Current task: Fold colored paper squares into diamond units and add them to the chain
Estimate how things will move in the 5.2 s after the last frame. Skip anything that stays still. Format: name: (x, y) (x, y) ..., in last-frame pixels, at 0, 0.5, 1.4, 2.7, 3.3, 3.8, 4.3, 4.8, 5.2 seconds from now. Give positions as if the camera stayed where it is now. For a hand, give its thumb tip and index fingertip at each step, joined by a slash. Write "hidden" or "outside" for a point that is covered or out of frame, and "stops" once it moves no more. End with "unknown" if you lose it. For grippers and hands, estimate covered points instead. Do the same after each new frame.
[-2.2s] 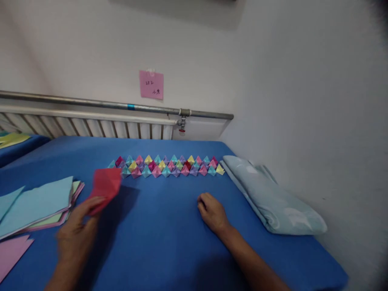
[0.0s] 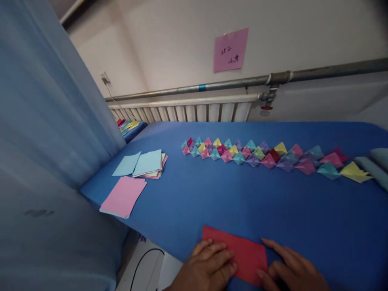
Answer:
red origami paper: (238, 254) (239, 260) (215, 244) (215, 241) (216, 240) (222, 260) outside (233, 263) (234, 260)
left hand: outside/(237, 267) (232, 283)/(230, 267) (219, 269)/(226, 265) (213, 254)/(209, 249) (224, 277)/(227, 262) (221, 279)/(227, 276) (219, 279)/(220, 260) (222, 264)/(231, 267) (222, 270)/(231, 269)

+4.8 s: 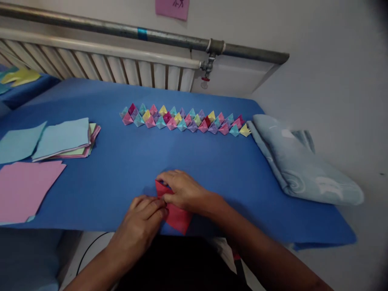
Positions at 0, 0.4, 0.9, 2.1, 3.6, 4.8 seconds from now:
red origami paper: (173, 209) (175, 206) (176, 205) (172, 196) (171, 197) (171, 200)
left hand: (164, 214)/(172, 212) (164, 218)/(173, 214) (169, 220)/(174, 214) (169, 210)/(171, 211) (165, 210)/(173, 202) (157, 227)/(171, 214)
right hand: (165, 194)/(160, 187) (190, 220)/(181, 208) (196, 205)/(189, 197) (195, 203)/(191, 205) (195, 200)/(194, 201) (186, 206)/(183, 203)

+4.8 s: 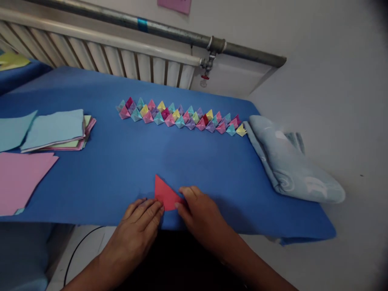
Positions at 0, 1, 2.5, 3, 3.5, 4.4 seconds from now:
red origami paper: (166, 196) (166, 194) (171, 188) (170, 181) (174, 186) (171, 186)
left hand: (151, 222)/(165, 210) (154, 201)/(156, 201) (164, 191)/(160, 176) (162, 183)/(160, 171) (164, 186)/(166, 173) (165, 181)/(167, 174)
right hand: (180, 202)/(177, 199) (178, 204)/(179, 206) (176, 189)/(170, 193) (177, 183)/(169, 166) (181, 177)/(175, 168) (182, 180)/(169, 170)

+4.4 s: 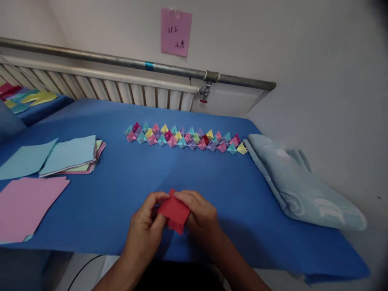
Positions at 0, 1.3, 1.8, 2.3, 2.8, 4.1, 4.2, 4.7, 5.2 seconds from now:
red origami paper: (174, 212) (170, 227) (166, 219) (169, 230) stops
left hand: (168, 206)/(170, 198) (164, 211)/(163, 225) (162, 207)/(161, 219) (158, 222)/(151, 234) (168, 222)/(175, 223) (155, 228)/(158, 227) (155, 227)/(157, 227) (155, 223)/(154, 227) (154, 233)/(169, 229)
right hand: (184, 204)/(172, 195) (176, 214)/(175, 220) (178, 215)/(175, 203) (183, 222)/(176, 225) (185, 226)/(182, 231) (184, 225)/(181, 228) (183, 224)/(182, 227) (183, 221)/(182, 227) (186, 221)/(187, 221)

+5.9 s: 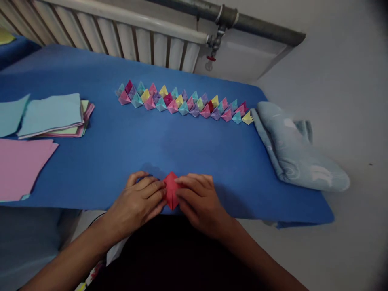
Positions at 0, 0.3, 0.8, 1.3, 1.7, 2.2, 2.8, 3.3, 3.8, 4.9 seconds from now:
left hand: (164, 198)/(169, 192) (162, 198)/(169, 195) (162, 194)/(168, 189) (159, 188)/(161, 189) (156, 189)/(159, 187) (156, 187)/(159, 187) (158, 185)/(157, 188) (156, 196)/(170, 191) (158, 194)/(172, 188) (166, 181)/(165, 180)
right hand: (181, 196)/(175, 195) (177, 193)/(172, 193) (173, 191)/(171, 191) (173, 187)/(172, 189) (173, 188)/(171, 188) (173, 186)/(173, 189) (174, 184)/(174, 187) (174, 183)/(174, 187) (175, 181)/(175, 185) (203, 185)/(201, 185)

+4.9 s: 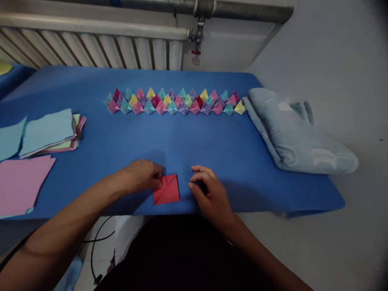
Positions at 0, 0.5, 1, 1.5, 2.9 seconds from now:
red origami paper: (166, 189) (169, 172) (167, 178) (169, 192) (169, 185)
left hand: (158, 182)/(157, 182) (161, 176)/(158, 184) (155, 174)/(160, 173) (155, 198)/(164, 194) (159, 186)/(157, 190)
right hand: (192, 182)/(190, 182) (169, 175)/(167, 169) (169, 175)/(166, 177) (176, 197)/(170, 195) (182, 186)/(184, 190)

